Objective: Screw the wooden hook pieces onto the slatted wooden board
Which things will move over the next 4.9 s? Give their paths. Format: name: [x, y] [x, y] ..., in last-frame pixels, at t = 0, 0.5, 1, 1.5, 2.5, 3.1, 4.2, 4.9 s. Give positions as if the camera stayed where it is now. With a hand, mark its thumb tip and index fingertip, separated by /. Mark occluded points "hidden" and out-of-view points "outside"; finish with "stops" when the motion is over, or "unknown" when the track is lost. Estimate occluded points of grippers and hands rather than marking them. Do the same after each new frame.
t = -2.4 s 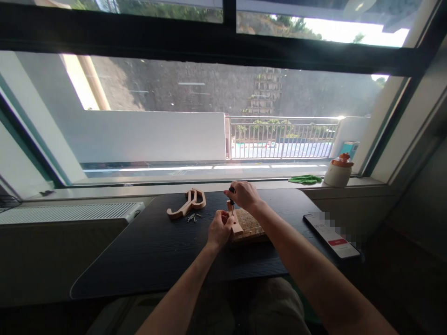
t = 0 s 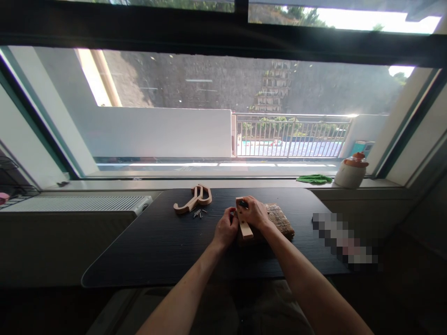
black-handled screwdriver: [244, 204] [247, 208] [255, 208] stops
left hand: [237, 216]/[237, 210] [238, 216]/[239, 209] [195, 203]/[195, 206] [200, 212]/[200, 214] [203, 213]/[199, 214] [212, 206]/[209, 209] [235, 243]/[235, 230] [228, 241]/[228, 243]
right hand: [240, 206]/[240, 202] [241, 208]/[244, 207] [253, 209]/[255, 210] stops

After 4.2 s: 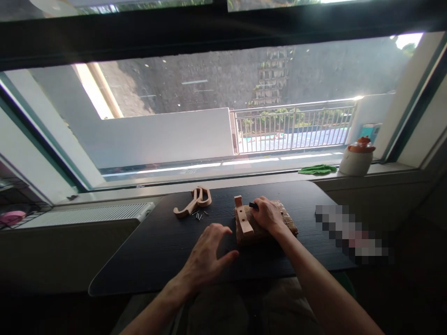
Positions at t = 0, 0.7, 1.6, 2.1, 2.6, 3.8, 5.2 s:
black-handled screwdriver: [254, 206] [255, 205] [253, 202] [253, 203] [253, 203] [253, 203] [242, 193]
left hand: [232, 243]/[232, 230] [226, 241]/[227, 243] [244, 213]/[245, 217] [247, 213]/[247, 217] [243, 214]/[249, 215] [245, 216]/[247, 217] [244, 216]/[243, 220]
right hand: [254, 206]/[256, 206] [254, 206]/[255, 206] [253, 204]/[255, 204] [254, 204]/[255, 205] [253, 204]/[255, 205] [253, 205]/[254, 205] [234, 180]/[241, 193]

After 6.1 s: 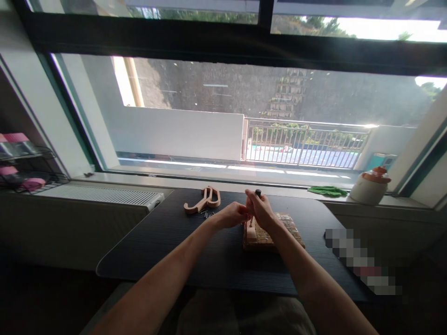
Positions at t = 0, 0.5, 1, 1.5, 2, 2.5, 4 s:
left hand: [252, 220]/[254, 222] [258, 220]/[255, 228] [250, 216]/[252, 218] [249, 222]/[253, 222] [249, 232]/[251, 231] [252, 226]/[253, 225] [262, 225]/[261, 227]
right hand: [249, 190]/[255, 205] [252, 196]/[251, 194] [256, 200]/[252, 203] [254, 201]/[249, 203] [258, 202]/[253, 203] [259, 203]/[254, 203] [260, 203]/[257, 202]

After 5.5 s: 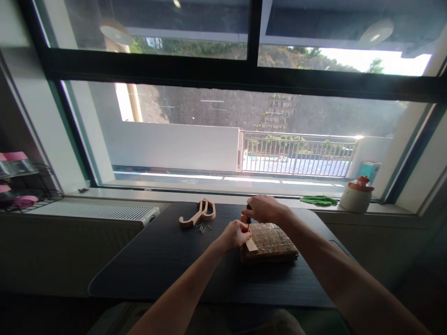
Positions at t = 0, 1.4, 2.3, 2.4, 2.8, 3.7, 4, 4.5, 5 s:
left hand: [252, 234]/[250, 241] [256, 231]/[251, 239] [257, 233]/[252, 241] [256, 234]/[253, 241] [256, 234]/[252, 240] [258, 227]/[254, 235] stops
right hand: [245, 214]/[251, 213] [250, 210]/[251, 210] [248, 210]/[252, 211] [248, 210]/[254, 209] [246, 210]/[253, 209] [248, 209]/[247, 208] [251, 207]/[253, 206] [252, 211]/[252, 208] [251, 215]/[248, 212]

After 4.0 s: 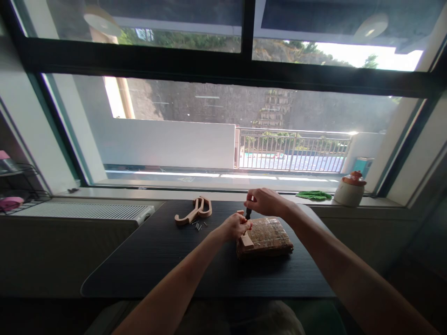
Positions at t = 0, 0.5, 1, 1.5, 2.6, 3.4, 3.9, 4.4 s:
left hand: [255, 224]/[251, 232] [254, 224]/[251, 233] [253, 225]/[250, 234] [252, 226]/[251, 234] [252, 230]/[246, 237] [255, 212]/[256, 223] [255, 213]/[254, 222] [256, 219]/[256, 225]

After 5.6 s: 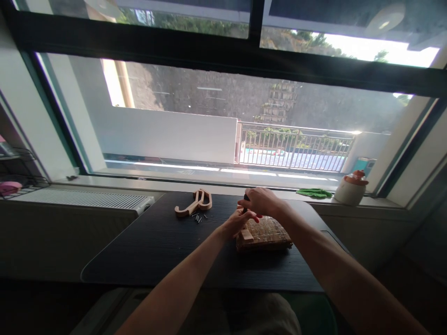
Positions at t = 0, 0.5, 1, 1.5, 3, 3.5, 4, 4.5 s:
left hand: [257, 215]/[259, 221] [259, 216]/[259, 217] [254, 210]/[251, 214] [258, 210]/[252, 214] [258, 216]/[257, 216] [238, 230]/[242, 220] stops
right hand: [241, 203]/[248, 203] [239, 202]/[245, 201] [242, 202]/[241, 199] [241, 198]/[245, 200] [248, 202]/[248, 203] [253, 214]/[246, 210] [247, 218]/[248, 212] [243, 217]/[246, 210]

